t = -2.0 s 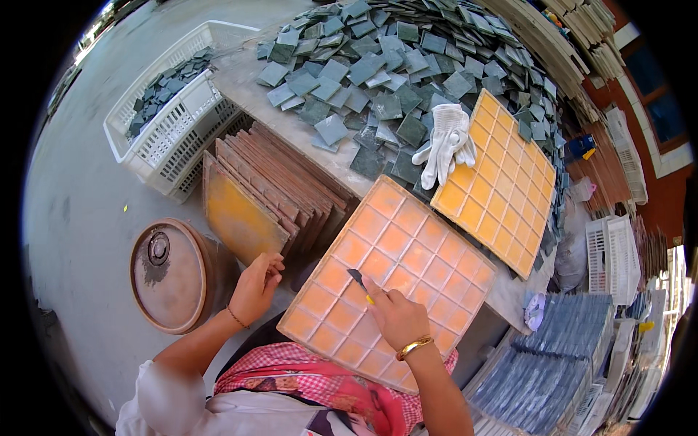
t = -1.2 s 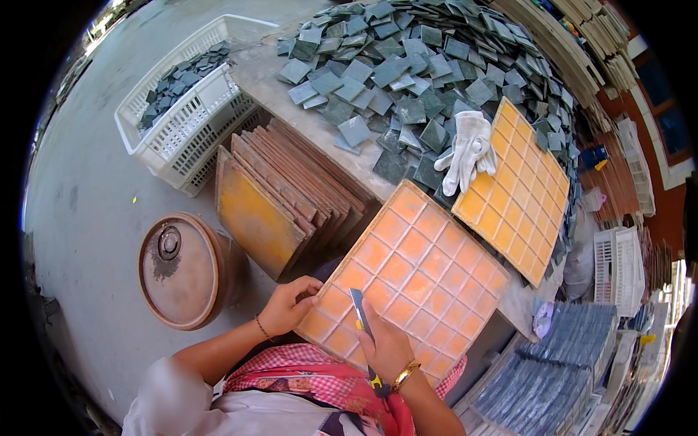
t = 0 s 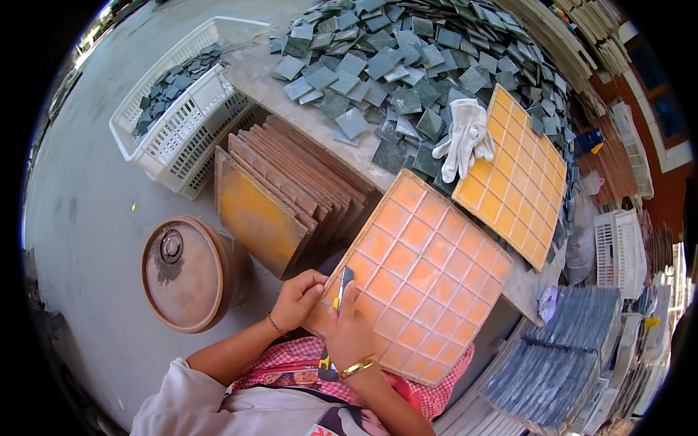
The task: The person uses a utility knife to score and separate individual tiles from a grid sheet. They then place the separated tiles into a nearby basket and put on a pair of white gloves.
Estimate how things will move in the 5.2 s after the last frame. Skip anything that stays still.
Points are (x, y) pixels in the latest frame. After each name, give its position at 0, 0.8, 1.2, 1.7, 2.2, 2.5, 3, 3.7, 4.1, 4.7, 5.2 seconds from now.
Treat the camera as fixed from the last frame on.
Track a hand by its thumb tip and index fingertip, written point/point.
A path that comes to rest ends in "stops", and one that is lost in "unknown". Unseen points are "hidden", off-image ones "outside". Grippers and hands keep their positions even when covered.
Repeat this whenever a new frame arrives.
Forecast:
yellow and black utility knife: (337, 322) (344, 320) (339, 328) (368, 330) (383, 338) (405, 347) (419, 357) (451, 372) stops
left hand: (322, 288)/(327, 286) (322, 286)/(327, 285) (324, 286)/(327, 280) (331, 289)/(338, 281) (314, 277)/(317, 269) (288, 304)/(291, 294) (308, 330)/(307, 323) (293, 327)/(291, 319) (252, 327)/(249, 320) (377, 339)/(381, 333) (370, 337)/(374, 331)
right hand: (329, 312)/(354, 283) (336, 311)/(361, 282) (335, 318)/(360, 288) (364, 321)/(388, 288) (380, 329)/(404, 301) (402, 338)/(423, 313) (419, 349)/(442, 327) (454, 364)/(474, 348) (456, 363)/(474, 348) (459, 367)/(481, 354) (461, 364)/(483, 352)

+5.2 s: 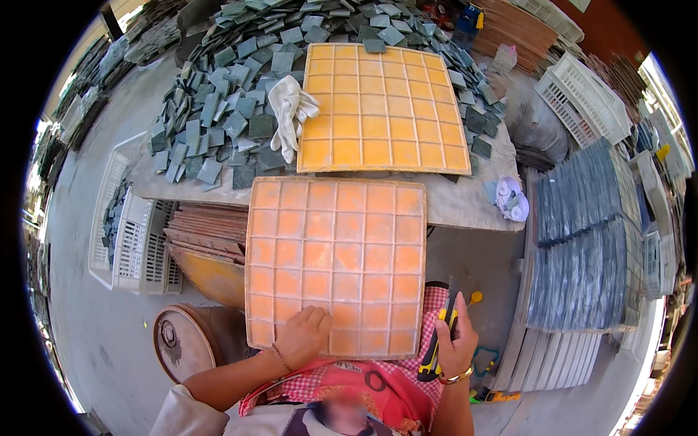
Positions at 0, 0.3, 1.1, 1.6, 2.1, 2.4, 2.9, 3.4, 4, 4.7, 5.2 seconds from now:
worn orange grid tray: (335, 267) (335, 266) (353, 258) (353, 258) (353, 258) (353, 258) (353, 258) (353, 258) (322, 271) (510, 272) (580, 310)
yellow and black utility knife: (441, 330) (443, 332) (409, 349) (392, 351) (387, 334) (376, 338) (545, 308) (630, 295) stops
left hand: (327, 333)/(326, 326) (312, 347)/(317, 337) (383, 314)/(377, 314) (387, 304)/(387, 297) (377, 344)/(385, 310) (372, 331)/(384, 307) (313, 298)/(328, 277) (308, 312)/(318, 292) (250, 280)/(245, 269) (314, 297)/(313, 255) (307, 297)/(314, 286)
right hand: (441, 319)/(461, 295) (438, 322)/(459, 296) (400, 348)/(415, 325) (391, 363)/(386, 344) (385, 345)/(375, 343) (378, 361)/(375, 334) (531, 316)/(537, 308) (611, 295)/(607, 291) (428, 277)/(428, 264) (542, 355)/(546, 339) (543, 362)/(550, 354)

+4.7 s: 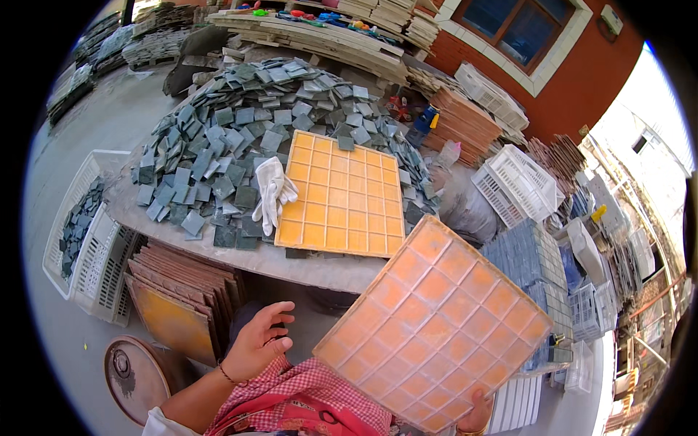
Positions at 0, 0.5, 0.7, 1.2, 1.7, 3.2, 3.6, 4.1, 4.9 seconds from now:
worn orange grid tray: (434, 323) (493, 349) (460, 358) (456, 357) (465, 369) (466, 364) (407, 338) (232, 315) (230, 304)
left hand: (287, 343)/(286, 311) (271, 346)/(277, 338) (266, 346)/(272, 338) (266, 354)/(270, 348) (263, 354)/(270, 348) (363, 363)/(369, 359) (313, 356)/(324, 354) (217, 363)/(222, 362) (205, 359)/(200, 360)
right hand: (474, 391)/(476, 380) (478, 399)/(483, 393) (445, 392)/(449, 386) (444, 389)/(448, 385) (468, 394)/(472, 391) (499, 418)/(499, 408) (488, 387)/(488, 374) (378, 351)/(382, 335) (355, 350)/(358, 330)

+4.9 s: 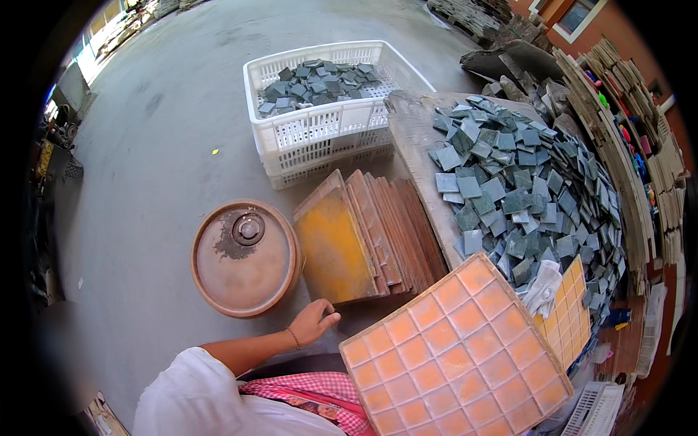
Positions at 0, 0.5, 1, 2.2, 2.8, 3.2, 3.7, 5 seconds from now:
worn orange grid tray: (455, 356) (449, 358) (464, 361) (321, 253) (344, 257) stops
white work glove: (542, 288) (542, 288) (542, 288) (542, 288) (542, 288) (542, 288) (526, 293) (484, 426)
white work glove: (548, 299) (548, 299) (548, 299) (548, 299) (548, 299) (548, 299) (518, 313) (386, 380)
left hand: (338, 320)/(329, 311) (447, 388)/(460, 335) (359, 423)/(394, 401) (323, 232)/(325, 237) (326, 333)/(329, 330) (383, 360)/(394, 351) (432, 350)/(438, 338) (425, 365)/(404, 369)
right hand: outside/(474, 435) (455, 432)/(456, 429) (459, 432)/(462, 426) (411, 413)/(416, 403) (413, 404)/(416, 393) (516, 323)/(526, 317) (544, 301)/(547, 298) (501, 429)/(503, 423)

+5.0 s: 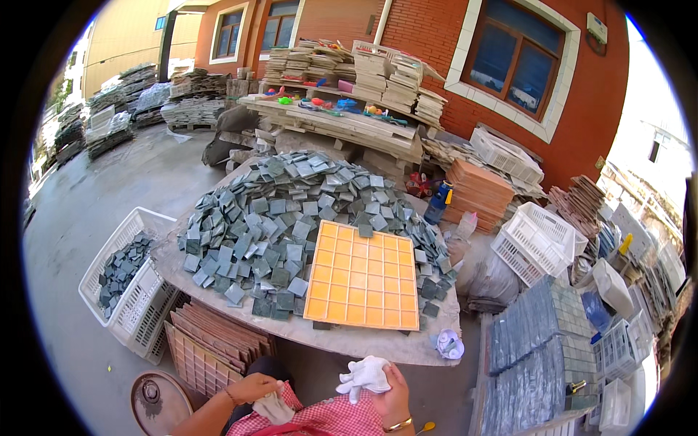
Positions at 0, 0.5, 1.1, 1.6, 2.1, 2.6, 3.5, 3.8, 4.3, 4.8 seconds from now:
white work glove: (365, 376) (315, 384) (295, 376) (310, 386) (328, 391) (334, 371) (327, 386) (322, 395) (329, 394) (324, 409)
white work glove: (274, 408) (242, 404) stops
left hand: (283, 380)/(282, 394) (315, 394)/(306, 387) (302, 387)/(303, 384) (327, 415)/(326, 414) (332, 425)/(333, 422) (332, 411)/(329, 407) (330, 410)/(329, 407) (335, 427)/(334, 425) (331, 421)/(329, 417) (319, 402)/(316, 400)
right hand: (386, 364)/(380, 360) (320, 391)/(319, 381) (309, 404)/(304, 406) (324, 376)/(303, 370) (334, 378)/(322, 385) (337, 354)/(317, 350) (331, 379)/(319, 372) (324, 379)/(307, 375) (305, 400)/(303, 392) (299, 406)/(302, 407)

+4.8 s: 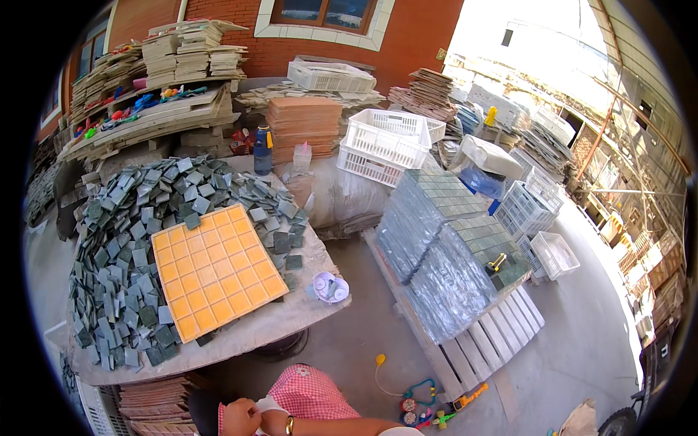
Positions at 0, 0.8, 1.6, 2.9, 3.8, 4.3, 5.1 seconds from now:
white work glove: (270, 411) (244, 385) (248, 377) outside (270, 398) (268, 424) (246, 431)
white work glove: outside outside outside outside outside (241, 421) (218, 408)
left hand: (258, 410)/(254, 410) (205, 389)/(206, 387) (245, 396)/(253, 396) (285, 404)/(286, 404) outside outside (199, 397)/(210, 396)
right hand: (252, 421)/(256, 420) (223, 391)/(211, 375) (230, 371)/(210, 353) outside (250, 395)/(246, 391) (240, 431)/(247, 427) outside/(224, 433)

